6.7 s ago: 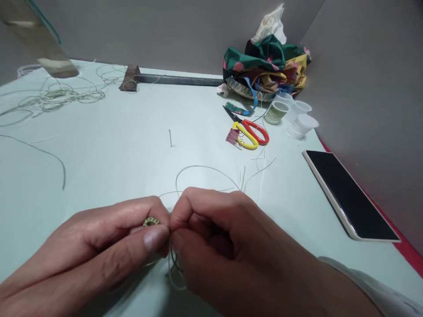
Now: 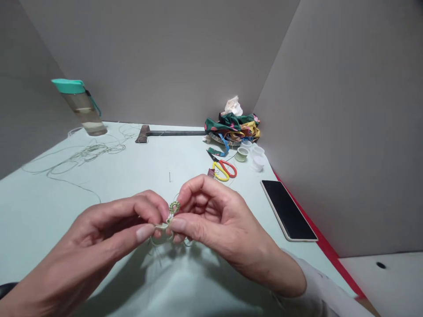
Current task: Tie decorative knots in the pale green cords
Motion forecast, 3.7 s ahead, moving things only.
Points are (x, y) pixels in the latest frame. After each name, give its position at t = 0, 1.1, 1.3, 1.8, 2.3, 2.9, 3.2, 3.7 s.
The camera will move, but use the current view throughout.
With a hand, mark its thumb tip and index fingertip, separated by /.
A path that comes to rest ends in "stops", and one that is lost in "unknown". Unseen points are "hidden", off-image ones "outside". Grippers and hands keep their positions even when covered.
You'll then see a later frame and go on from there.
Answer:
pale green knotted cord piece: (171, 215) (202, 240) hidden hidden (178, 264) (165, 223) (166, 210) (170, 211)
left hand: (161, 220)/(157, 237) (117, 275)/(113, 300) unknown

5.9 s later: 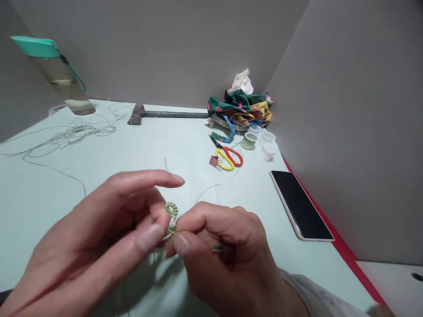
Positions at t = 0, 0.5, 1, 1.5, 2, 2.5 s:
pale green knotted cord piece: (172, 218) (168, 224) (169, 232) (165, 220) (169, 217) (171, 219)
right hand: (173, 239)/(175, 265) (182, 235)/(172, 244) unknown

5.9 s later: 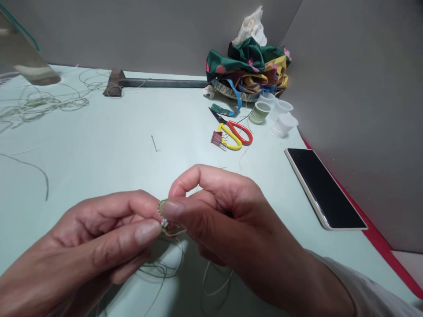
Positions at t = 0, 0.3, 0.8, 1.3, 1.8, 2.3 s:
pale green knotted cord piece: (164, 218) (157, 223) (162, 219) (168, 226) (148, 206) (157, 217)
right hand: (152, 205)/(179, 215) (153, 212)/(175, 225) (154, 209)/(180, 214) (162, 207)/(180, 223) (164, 208)/(166, 211) (141, 229)/(142, 225)

